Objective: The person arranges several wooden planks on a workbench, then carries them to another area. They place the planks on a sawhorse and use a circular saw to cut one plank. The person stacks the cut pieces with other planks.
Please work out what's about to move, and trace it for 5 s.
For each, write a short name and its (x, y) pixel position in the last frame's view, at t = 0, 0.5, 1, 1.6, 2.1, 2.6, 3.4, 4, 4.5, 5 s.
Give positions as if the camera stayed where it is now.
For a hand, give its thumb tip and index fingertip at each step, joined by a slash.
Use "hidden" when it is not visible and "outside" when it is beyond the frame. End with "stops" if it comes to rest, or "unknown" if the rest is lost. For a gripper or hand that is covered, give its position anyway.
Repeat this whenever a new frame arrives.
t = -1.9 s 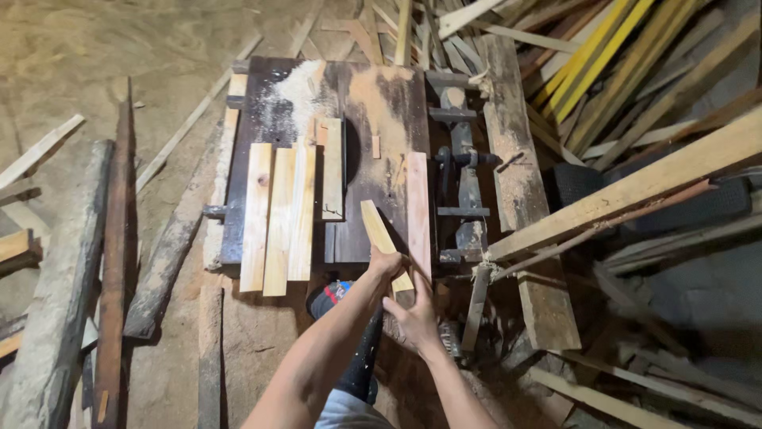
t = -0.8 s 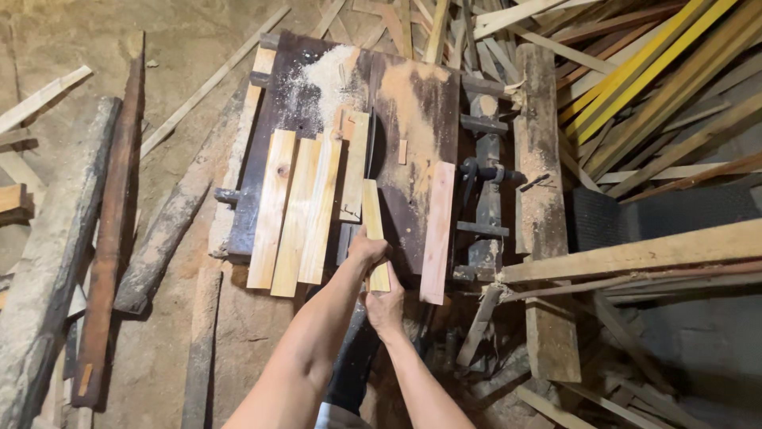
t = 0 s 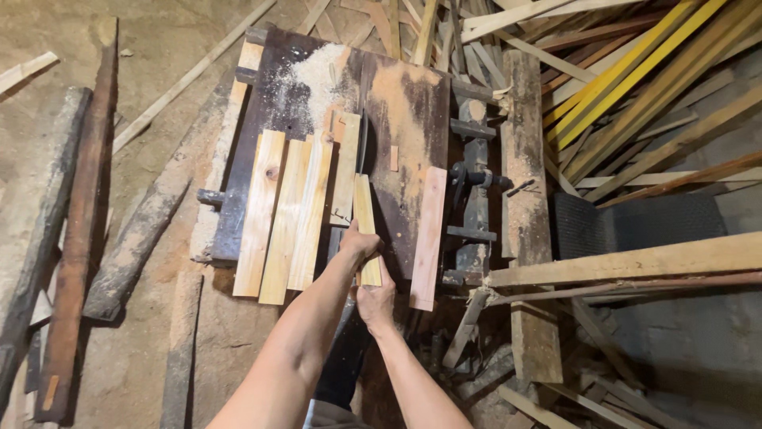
pale yellow slotted plank: (367, 229) (365, 222) (368, 214) (384, 258) (419, 272) (420, 309) (377, 275) (374, 257) (373, 235) (373, 218)
left hand: (381, 246)/(364, 224) (378, 239)/(362, 217) (382, 228)/(368, 208) (381, 264)/(380, 229) (438, 271)/(426, 250) (445, 278)/(427, 257) (394, 270)/(388, 267) (391, 268)/(383, 249) (387, 247)/(380, 229) (387, 232)/(381, 213)
right hand: (356, 277)/(361, 255) (351, 267)/(361, 244) (358, 260)/(368, 235) (379, 274)/(378, 265) (442, 303)/(420, 285) (430, 363)/(419, 332) (369, 332)/(379, 296) (365, 319)/(376, 277) (360, 288)/(373, 256) (359, 267)/(371, 239)

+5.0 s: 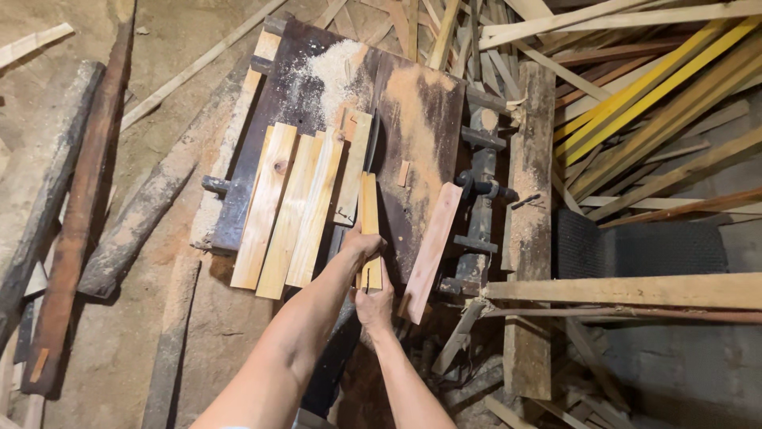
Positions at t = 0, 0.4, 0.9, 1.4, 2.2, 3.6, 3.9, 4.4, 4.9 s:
pale yellow slotted plank: (370, 230) (371, 222) (369, 214) (385, 284) (379, 352) (274, 217) (268, 220) (271, 235) (271, 235)
pinkish wooden plank: (432, 251) (432, 251) (432, 251) (432, 251) (432, 251) (432, 251) (432, 251) (404, 284) (404, 336)
left hand: (383, 243)/(379, 224) (384, 236)/(378, 219) (385, 228)/(376, 213) (379, 297)/(371, 247) (383, 329)/(389, 339) (266, 241)/(266, 239) (268, 268)/(265, 257) (336, 339)/(336, 320) (385, 373)/(378, 351)
right hand: (352, 278)/(367, 251) (353, 267)/(370, 241) (351, 257)/(367, 234) (388, 293)/(394, 291) outside (246, 296)/(274, 261) (301, 303)/(326, 293) (370, 339)/(415, 323) (381, 427)/(395, 397)

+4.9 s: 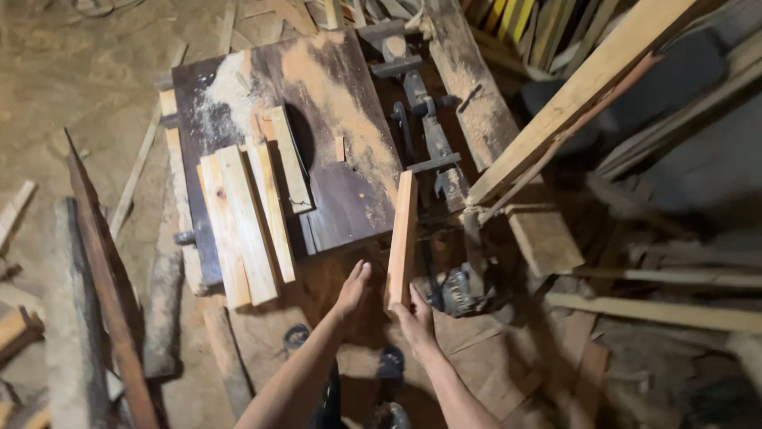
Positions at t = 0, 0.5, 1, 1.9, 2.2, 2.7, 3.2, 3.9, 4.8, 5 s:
pinkish wooden plank: (402, 241) (381, 252) (349, 230) (321, 197) (318, 193) (317, 186) (319, 181) (314, 181) (365, 224) (367, 250)
left hand: (372, 260)/(369, 253) (402, 259)/(389, 247) (365, 227)/(361, 224) (332, 203)/(311, 192) (329, 198)/(310, 187) (328, 191)/(303, 180) (327, 186)/(296, 176) (316, 168)/(302, 169) (344, 186)/(349, 193) (349, 199)/(351, 208)
right hand: (394, 303)/(399, 280) (381, 316)/(393, 290) (348, 285)/(347, 262) (296, 245)/(304, 222) (290, 236)/(300, 210) (291, 226)/(303, 200) (293, 214)/(301, 189) (294, 222)/(294, 192) (394, 283)/(382, 287) (394, 325)/(379, 312)

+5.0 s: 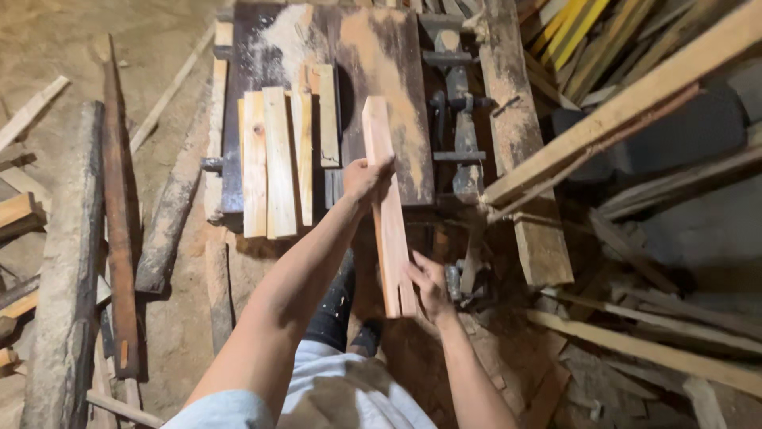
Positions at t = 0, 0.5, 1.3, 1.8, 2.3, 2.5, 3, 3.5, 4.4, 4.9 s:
pinkish wooden plank: (389, 209) (387, 234) (344, 165) (337, 141) (328, 129) (328, 126) (327, 120) (327, 115) (332, 178) (272, 169)
left hand: (393, 154)/(390, 163) (393, 199)/(392, 199) (372, 192)/(356, 177) (365, 172)/(352, 157) (361, 160)/(349, 149) (360, 160)/(348, 148) (361, 154)/(344, 142) (361, 147)/(337, 134) (368, 188)/(359, 177) (289, 175)/(312, 171)
right hand: (408, 266)/(396, 256) (389, 232)/(387, 229) (345, 224)/(348, 197) (339, 191)/(341, 176) (329, 176)/(338, 162) (330, 174)/(336, 161) (333, 170)/(339, 154) (335, 161)/(340, 150) (341, 232)/(355, 200) (319, 234)/(322, 215)

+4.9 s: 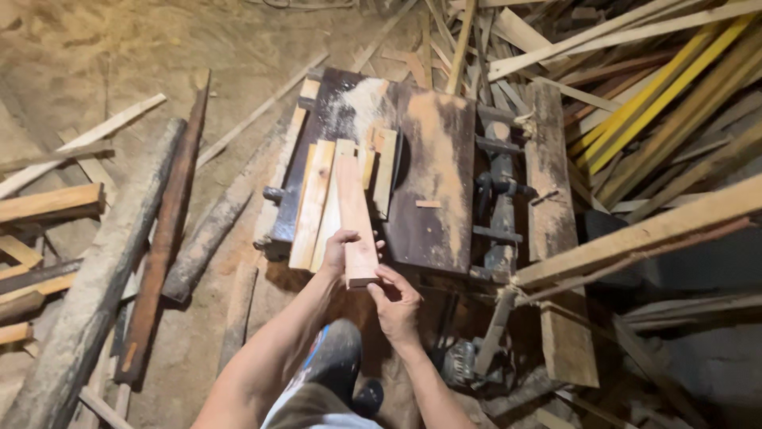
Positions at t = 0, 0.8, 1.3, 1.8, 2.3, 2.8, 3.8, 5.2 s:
pinkish wooden plank: (356, 222) (309, 197) (303, 189) (307, 173) stops
left hand: (358, 227)/(377, 228) (298, 192)/(303, 173) (310, 187)/(300, 179) (405, 191)/(416, 175) (634, 215)/(647, 188) outside outside (332, 178)/(342, 146)
right hand: (372, 287)/(379, 269) (289, 243)/(295, 235) (322, 232)/(328, 228) (435, 208)/(435, 202) (710, 257)/(681, 248) outside outside (407, 229)/(401, 220)

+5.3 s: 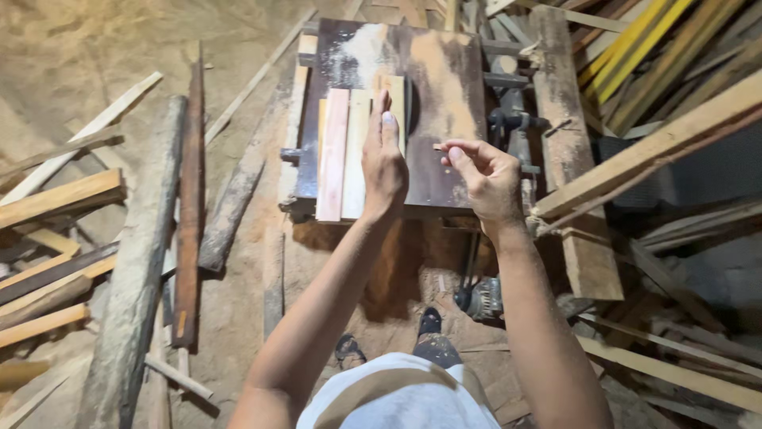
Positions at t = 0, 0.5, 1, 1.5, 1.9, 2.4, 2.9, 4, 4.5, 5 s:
yellow plank with white streaks: (381, 137) (381, 137) (381, 137) (381, 137) (381, 137) (381, 137) (374, 125) (379, 131) (355, 134) (358, 145)
left hand: (387, 115)/(384, 92) (360, 120)/(359, 103) (357, 102)/(354, 90) (361, 108)/(356, 96) (354, 112)/(349, 102) (332, 134)/(329, 130) (351, 153)/(331, 138) (349, 186)/(335, 154) (352, 175)/(332, 163) (354, 172)/(334, 162)
right hand: (453, 151)/(446, 144) (428, 148)/(420, 144) (429, 122)/(417, 126) (437, 131)/(425, 136) (430, 133)/(417, 140) (394, 158)/(387, 165) (370, 158)/(380, 156) (386, 167)/(396, 165) (360, 173)/(366, 166) (367, 163)/(377, 162)

